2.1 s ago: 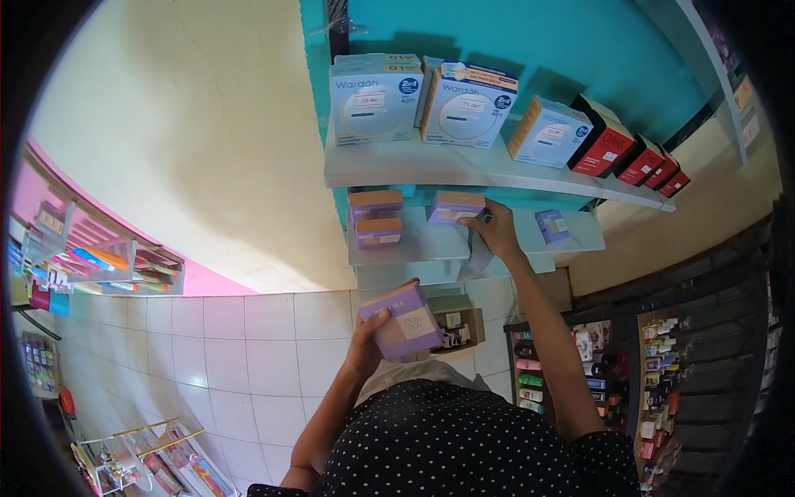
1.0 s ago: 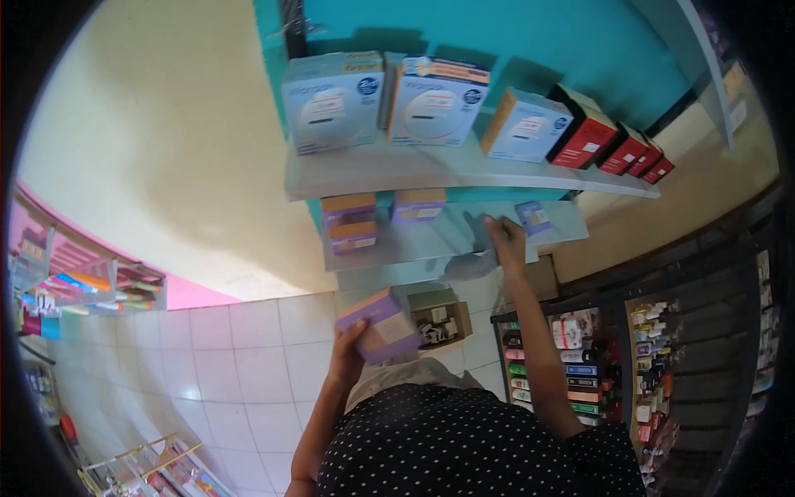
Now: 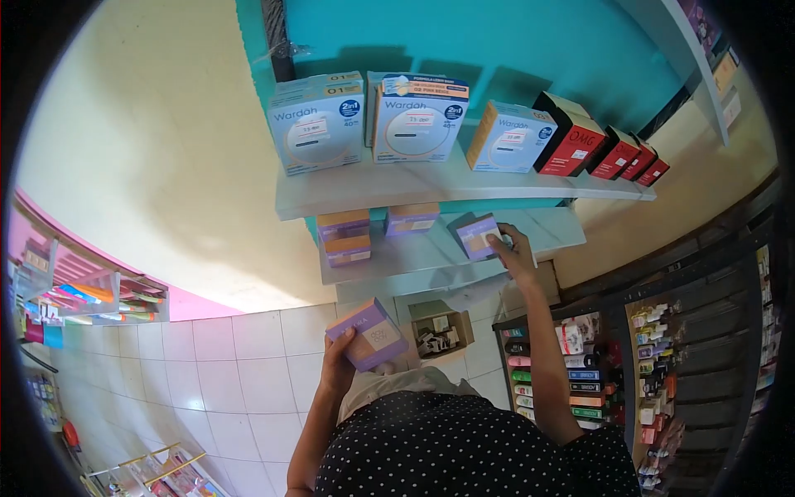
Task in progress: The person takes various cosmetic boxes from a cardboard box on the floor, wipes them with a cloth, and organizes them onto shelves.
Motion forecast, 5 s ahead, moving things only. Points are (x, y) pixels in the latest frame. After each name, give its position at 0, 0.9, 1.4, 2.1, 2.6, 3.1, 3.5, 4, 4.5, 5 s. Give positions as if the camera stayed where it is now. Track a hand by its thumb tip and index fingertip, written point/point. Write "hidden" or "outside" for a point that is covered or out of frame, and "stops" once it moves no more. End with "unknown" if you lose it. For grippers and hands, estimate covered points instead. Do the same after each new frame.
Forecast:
purple cosmetic box with tan top: (479, 237) (414, 242) stops
purple cosmetic box with tan top: (368, 335) (365, 333) (423, 327) (477, 218) stops
gray cloth: (511, 292) (443, 277) (467, 343) (501, 257) (518, 270) (490, 406) (449, 465) (431, 465) stops
left hand: (349, 329)/(357, 314) (348, 328)/(356, 313) (421, 336)/(423, 307) (413, 327)/(402, 286) (452, 346)/(449, 315) (477, 412)/(479, 411) (437, 348)/(444, 337) (440, 347)/(449, 338) (440, 342)/(448, 334) (457, 339)/(453, 327)
right hand: (489, 237)/(490, 233) (424, 254)/(428, 233) (449, 345)/(449, 321) (481, 231)/(485, 215) (523, 260)/(530, 248) (497, 406)/(497, 400) (451, 465)/(448, 466) (433, 466)/(431, 467) stops

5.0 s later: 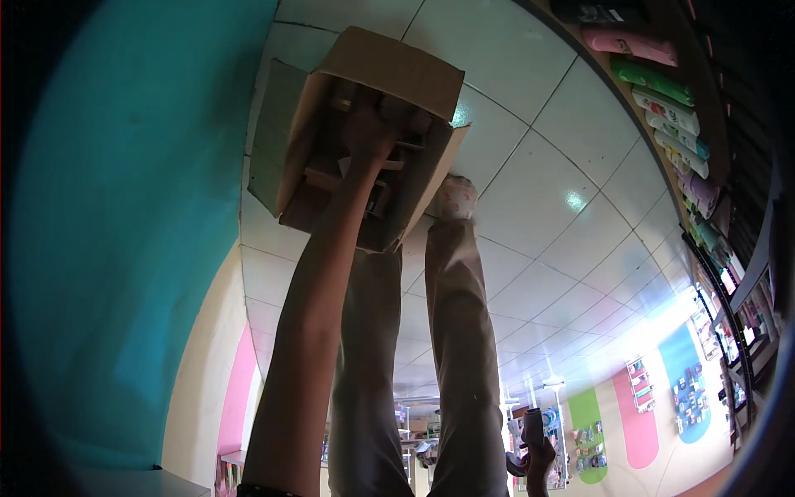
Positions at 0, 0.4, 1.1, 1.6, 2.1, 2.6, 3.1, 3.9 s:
open cardboard box: (363, 145) (371, 151) (380, 148) (377, 146) (374, 142) (378, 149) (407, 166) (415, 172)
left hand: (417, 108)/(380, 83) (411, 140)/(414, 111) (421, 146)/(436, 136) (374, 135)/(383, 109) (433, 130)/(419, 106) (440, 134)/(430, 118) (456, 156)/(456, 142) unknown

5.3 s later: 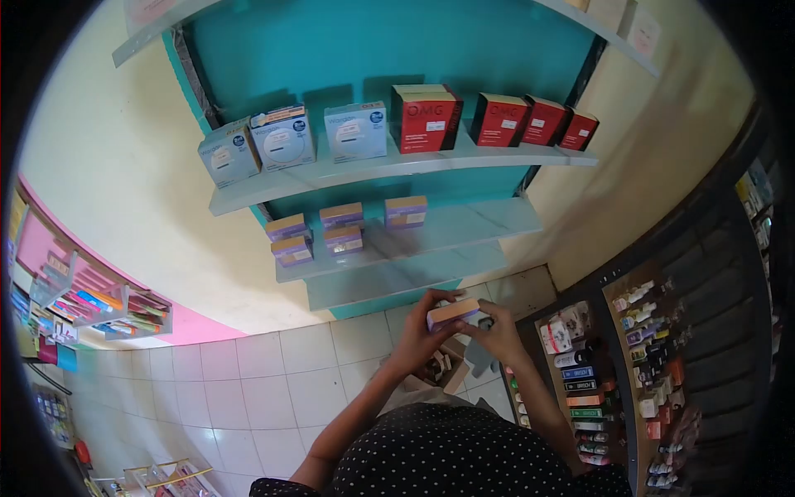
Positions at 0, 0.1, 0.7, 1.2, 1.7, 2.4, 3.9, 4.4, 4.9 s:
purple cosmetic box with tan top: (452, 314) (443, 285) (408, 233) stops
small red box with gold ring: hidden hidden hidden hidden hidden hidden (446, 395) (468, 384) (487, 370)
small red box with gold ring: hidden hidden hidden hidden hidden hidden hidden (433, 373) (460, 376)
gray cloth: (479, 354) (453, 316) (450, 271) (453, 301) (448, 415) (436, 417) (434, 410) (453, 398) (493, 390)
open cardboard box: (441, 367) (441, 367) (441, 367) (441, 367) (441, 367) (441, 367) (423, 366) (430, 363) (430, 363)
left hand: (461, 325)/(451, 295) (437, 313)/(422, 281) (360, 310)/(345, 288) (418, 322)/(405, 298) (445, 402)/(445, 403) (424, 372)/(428, 370) (419, 372)/(427, 372) (454, 355)/(454, 357) (483, 365)/(483, 360)
right hand: (461, 325)/(463, 311) (450, 297)/(451, 283) (419, 244)/(424, 231) (449, 276)/(452, 266) (468, 408)/(463, 405) (444, 416)/(440, 420) (439, 404)/(437, 410) (462, 394)/(457, 396) (496, 371)/(495, 374)

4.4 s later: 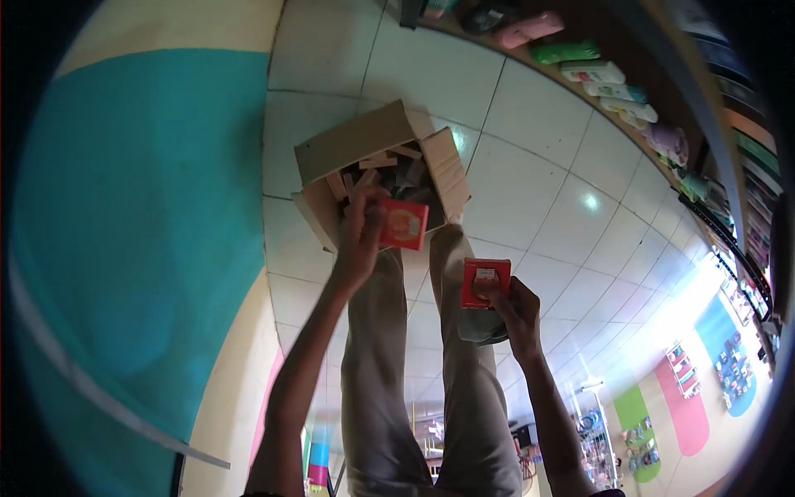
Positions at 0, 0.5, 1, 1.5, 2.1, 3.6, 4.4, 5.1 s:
small red box with gold ring: (486, 283) outside hidden hidden hidden hidden hidden hidden
small red box with gold ring: (401, 225) outside hidden hidden hidden hidden hidden hidden
gray cloth: (481, 326) outside hidden hidden hidden hidden outside (523, 403)
left hand: (381, 207)/(386, 199) outside unknown
right hand: (493, 290)/(488, 289) outside unknown

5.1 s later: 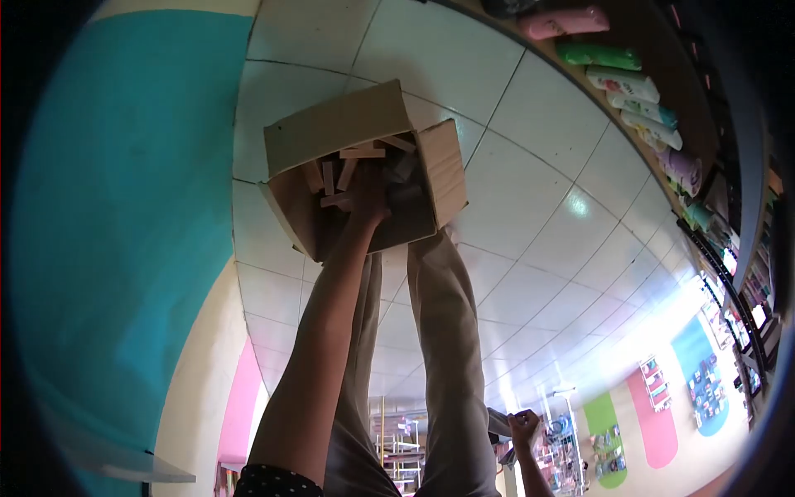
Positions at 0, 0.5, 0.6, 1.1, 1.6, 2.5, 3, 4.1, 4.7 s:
gray cloth: (499, 425) (494, 433) (498, 432) hidden hidden hidden hidden (545, 479) (501, 442)
left hand: (383, 193)/(377, 167) (375, 185)/(376, 165) (375, 210)/(370, 189) unknown

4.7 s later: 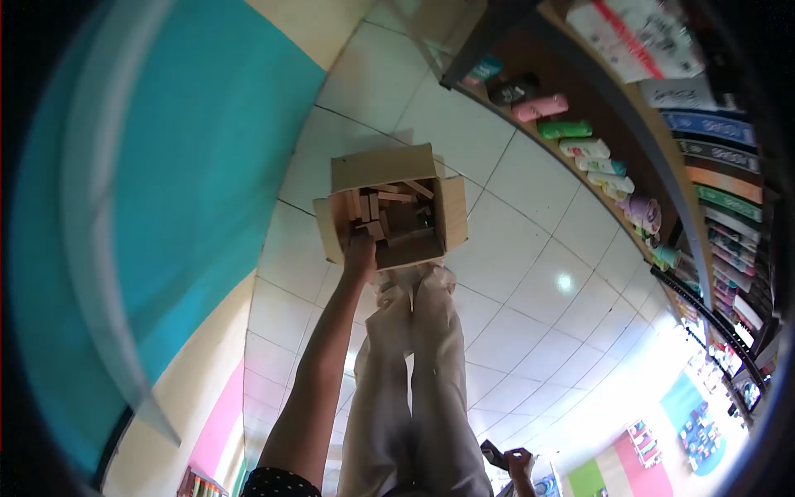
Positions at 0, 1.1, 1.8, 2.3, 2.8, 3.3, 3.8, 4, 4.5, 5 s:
pink and black cosmetic box: hidden (487, 481) hidden hidden hidden hidden hidden hidden outside (153, 450)
gray cloth: (494, 456) outside hidden hidden hidden hidden hidden hidden outside outside
left hand: (373, 257)/(372, 240) outside/(459, 452) unknown
right hand: (506, 453)/(509, 453) outside unknown

